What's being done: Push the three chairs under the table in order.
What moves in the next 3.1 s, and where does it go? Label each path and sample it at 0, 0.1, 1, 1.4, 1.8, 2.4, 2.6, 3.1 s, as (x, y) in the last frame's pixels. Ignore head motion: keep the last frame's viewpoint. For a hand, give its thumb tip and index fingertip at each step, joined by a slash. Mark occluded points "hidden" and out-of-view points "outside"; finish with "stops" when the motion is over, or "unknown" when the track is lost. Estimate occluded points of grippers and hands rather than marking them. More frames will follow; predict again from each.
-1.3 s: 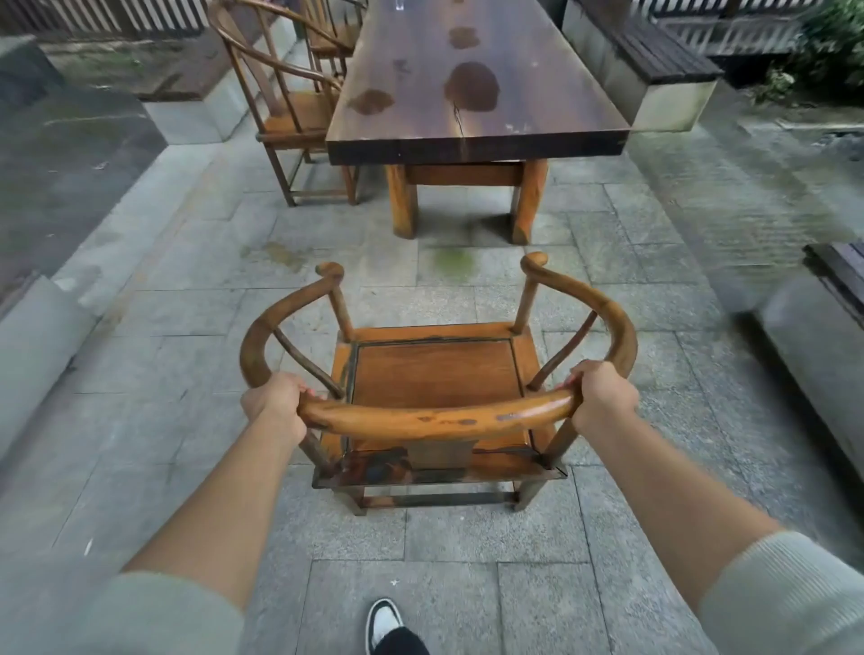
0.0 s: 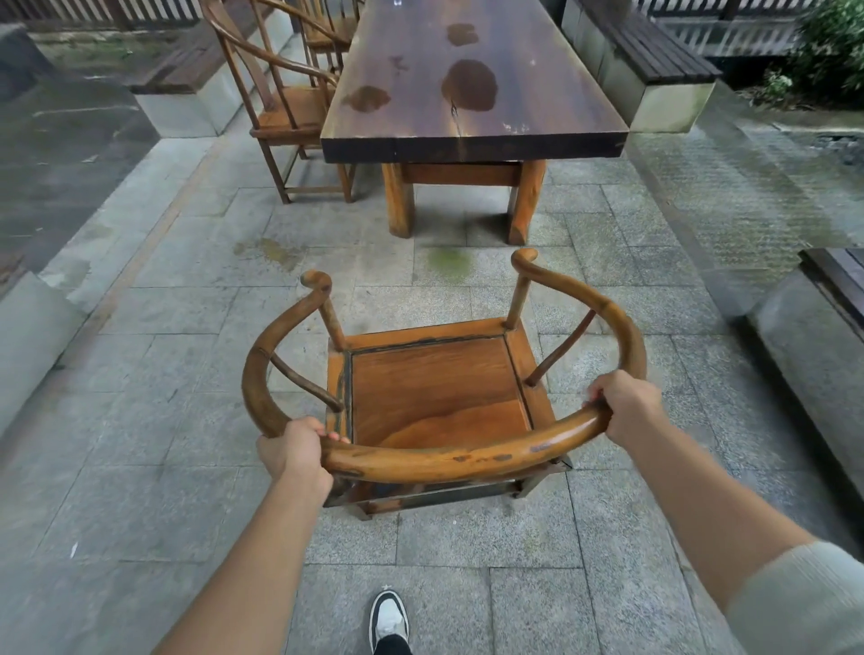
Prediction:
wooden horseshoe-back armchair: (436, 394) (440, 389) (417, 281) (432, 247) (468, 230) (463, 223) (461, 205) (457, 188)
left hand: (326, 435)/(301, 423) (339, 425)/(310, 415) (318, 272)/(312, 267) (362, 252)/(338, 245) (398, 243)/(369, 244) (375, 229)/(363, 226) (370, 205)/(364, 199) (380, 190)/(371, 191)
right hand: (592, 404)/(600, 392) (600, 383)/(606, 374) (531, 307)/(551, 304) (569, 254)/(574, 247) (588, 219)/(602, 219) (566, 233)/(584, 227) (550, 217)/(571, 214) (553, 198)/(569, 192)

